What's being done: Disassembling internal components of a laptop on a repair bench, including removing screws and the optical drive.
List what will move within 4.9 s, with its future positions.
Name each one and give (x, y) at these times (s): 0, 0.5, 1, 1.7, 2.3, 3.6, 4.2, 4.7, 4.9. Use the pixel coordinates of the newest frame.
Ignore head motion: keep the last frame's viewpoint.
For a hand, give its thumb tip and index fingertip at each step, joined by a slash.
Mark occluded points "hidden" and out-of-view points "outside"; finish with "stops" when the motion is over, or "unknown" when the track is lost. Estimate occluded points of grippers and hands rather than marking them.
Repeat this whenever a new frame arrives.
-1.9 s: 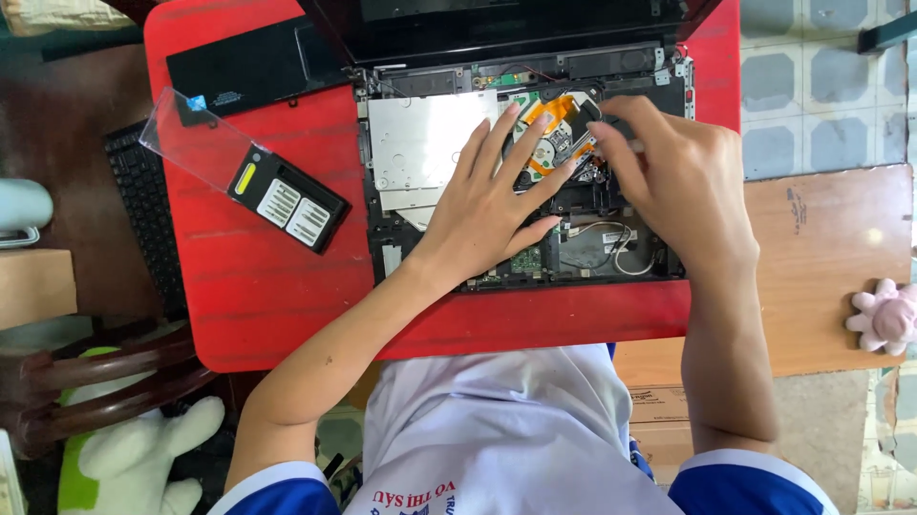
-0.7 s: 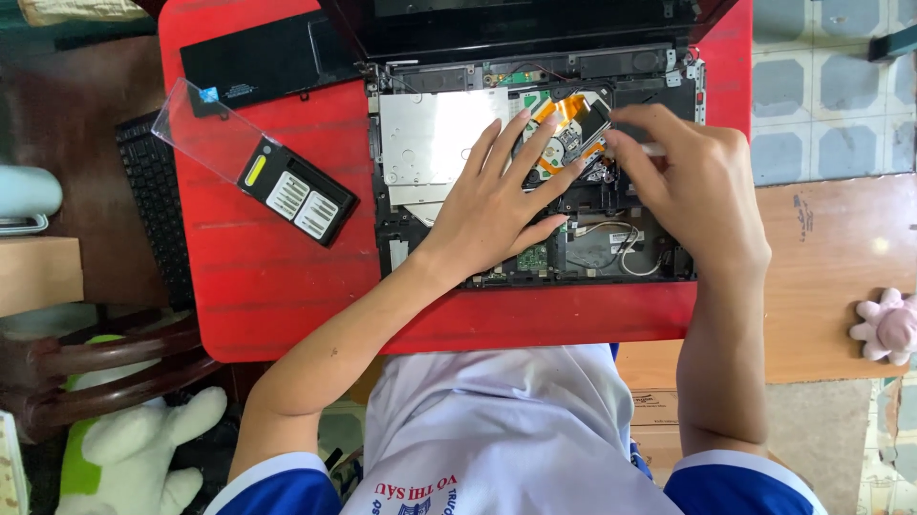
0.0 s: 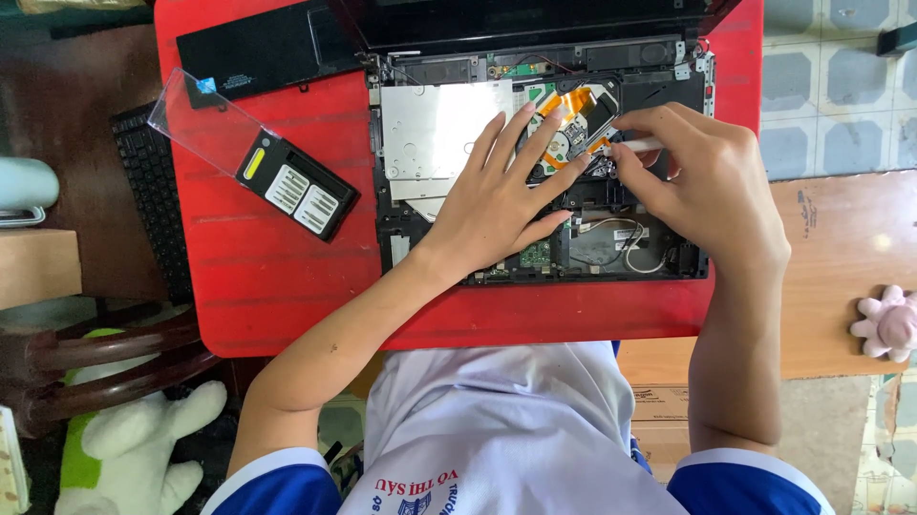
white precision screwdriver: (640, 145) (647, 146) (655, 148) (645, 147) (644, 152) (677, 109) (673, 82) (679, 95) (680, 101)
left hand: (575, 210)/(592, 153) (574, 210)/(591, 153) (573, 210)/(591, 152) (573, 211)/(592, 151) (575, 213)/(592, 151) (527, 121)/(529, 85) (551, 146)/(536, 73) stops
right hand: (620, 142)/(617, 131) (612, 135)/(603, 119) (617, 136)/(606, 113) (604, 133)/(607, 116) (615, 154)/(605, 117) (647, 102)/(641, 77) (640, 80)/(633, 60) (655, 80)/(643, 72) (632, 87)/(639, 75)

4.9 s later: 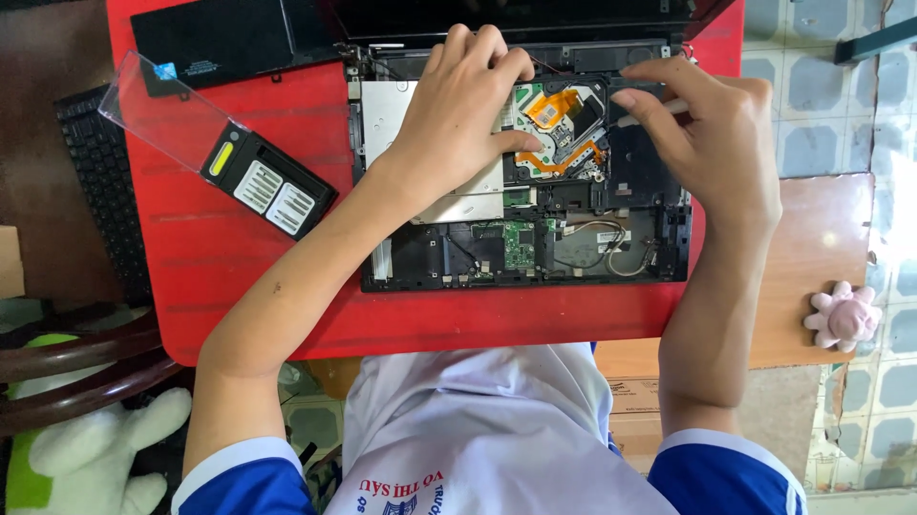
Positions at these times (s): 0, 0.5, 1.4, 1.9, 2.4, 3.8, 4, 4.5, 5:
white precision screwdriver: (671, 107) (671, 109) (661, 103) (667, 104) (637, 80) (613, 59) stops
right hand: (624, 91)/(631, 80) (625, 93)/(629, 90) (634, 101)/(623, 69) (633, 82)/(623, 76) (607, 59)/(605, 51) (579, 29)/(595, 33) (581, 52)/(582, 29) (574, 50)/(584, 37) (587, 51)/(584, 36)

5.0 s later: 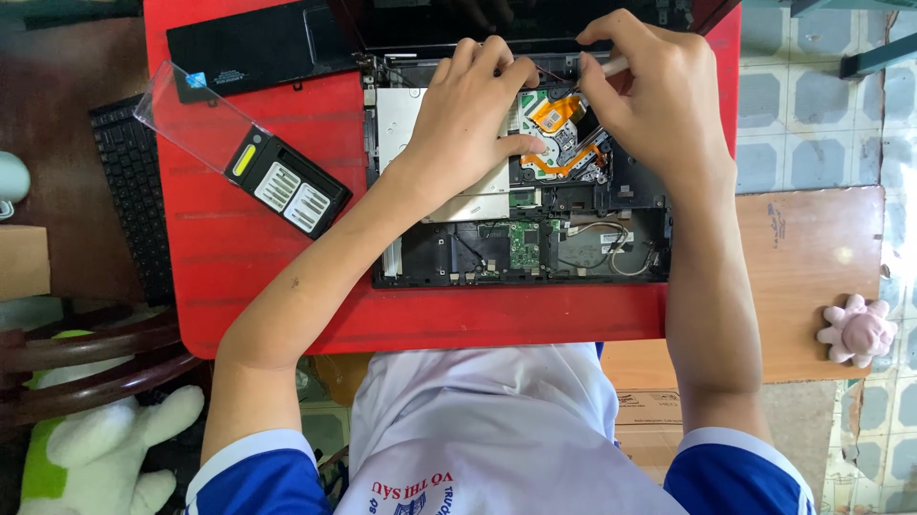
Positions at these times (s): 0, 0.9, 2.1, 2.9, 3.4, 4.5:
right hand: (589, 58)/(587, 44) (586, 56)/(581, 45) (595, 62)/(582, 10) (593, 55)/(583, 23) (576, 65)/(570, 32) (564, 62)/(571, 66)

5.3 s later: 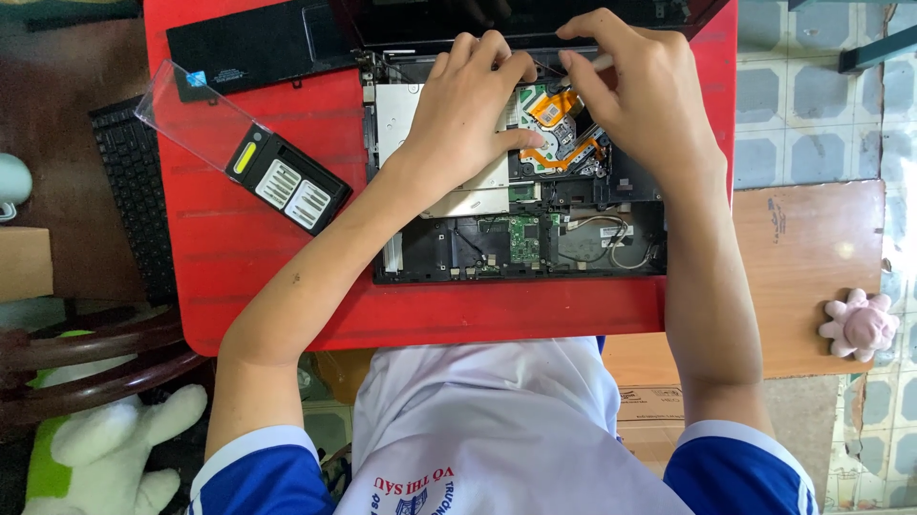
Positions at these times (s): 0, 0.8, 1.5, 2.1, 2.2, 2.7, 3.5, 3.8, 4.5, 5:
white precision screwdriver: (600, 63) (599, 57) (600, 72) (687, 27) (677, 30) (675, 34) (667, 34) (660, 34) (652, 34) (647, 36)
thin silver metal cover plate: (397, 119) (397, 119) (397, 119) (397, 119) (397, 119) (458, 116) (468, 108) (456, 108) (479, 116) (452, 120)
left hand: (543, 143)/(525, 79) (543, 143)/(525, 77) (545, 143)/(521, 40) (350, 150)/(322, 83) (393, 185)/(369, 94) (427, 179)/(432, 90) (441, 163)/(425, 98) (432, 199)/(429, 94) (446, 163)/(436, 106) (426, 165)/(398, 110)
right hand: (570, 54)/(564, 38) (573, 55)/(567, 28) (587, 82)/(560, 33) outside/(676, 22) outside/(665, 34) outside/(669, 50) (617, 14)/(645, 51) (610, 20)/(638, 46) (608, 25)/(634, 46) (601, 28)/(628, 42)

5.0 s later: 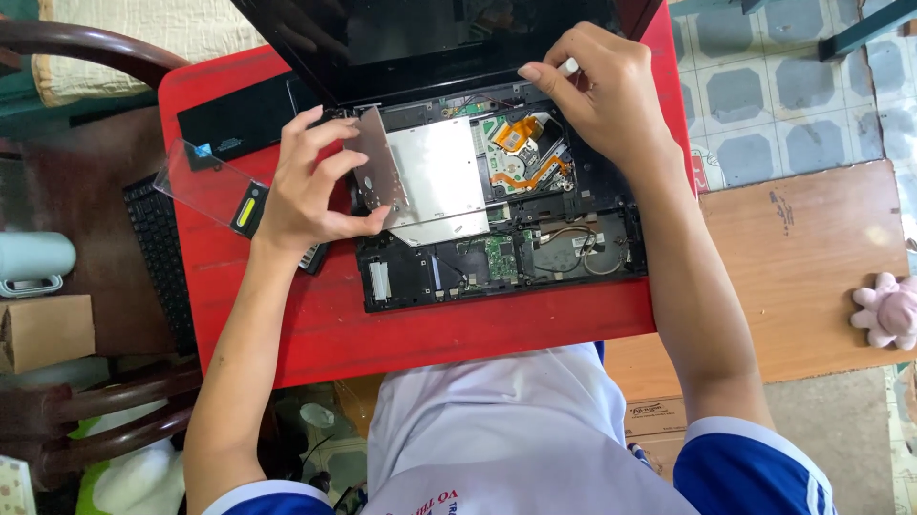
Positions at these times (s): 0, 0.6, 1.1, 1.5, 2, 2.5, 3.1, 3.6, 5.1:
white precision screwdriver: (567, 67) (570, 68) (577, 63) (575, 64) (569, 66) (568, 66) (594, 71) (577, 113) (579, 103)
thin silver metal cover plate: (377, 163) (465, 160) (531, 156) (531, 152) (532, 153) (535, 152) (533, 149) (531, 152) (526, 151)
left hand: (393, 201)/(359, 157) (477, 216)/(462, 146) (531, 198)/(521, 145) (535, 194)/(520, 143) (540, 193)/(521, 144) (542, 192)/(528, 145) (539, 196)/(526, 148) (541, 193)/(549, 165) (522, 201)/(510, 161)
right hand: (526, 66)/(553, 74) (530, 63)/(555, 75) (534, 59)/(560, 72) (532, 60)/(559, 71) (527, 65)/(552, 75) (527, 64)/(549, 73) (563, 65)/(594, 84) (539, 108)/(593, 134) (544, 111)/(589, 144)

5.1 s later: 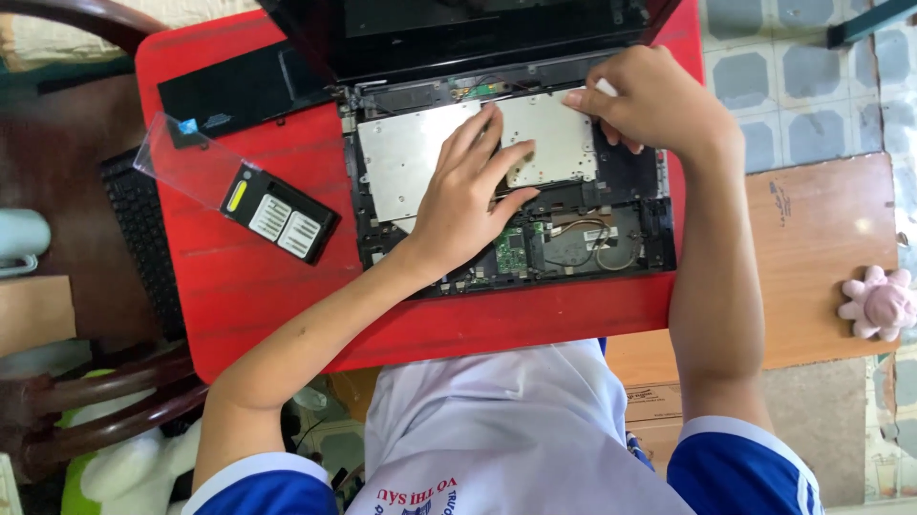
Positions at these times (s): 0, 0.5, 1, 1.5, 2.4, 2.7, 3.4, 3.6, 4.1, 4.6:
white precision screwdriver: (605, 87) (607, 87) (605, 87) (606, 89) (595, 90) (583, 94) stops
thin silver metal cover plate: (546, 137) (546, 140) (546, 138) (547, 138) (539, 138) (531, 141) stops
left hand: (539, 191)/(529, 149) (518, 177)/(525, 160) (522, 177)/(524, 159) (520, 175)/(525, 161) (507, 178)/(510, 124) (497, 179)/(503, 105) (485, 154)/(496, 102) (482, 154)/(489, 90) (489, 145)/(496, 98) (470, 129)/(492, 123)
right hand: (565, 94)/(613, 132) (566, 96)/(613, 132) (565, 93)/(613, 135) (566, 95)/(612, 134) (561, 96)/(601, 134) (548, 99)/(586, 131) stops

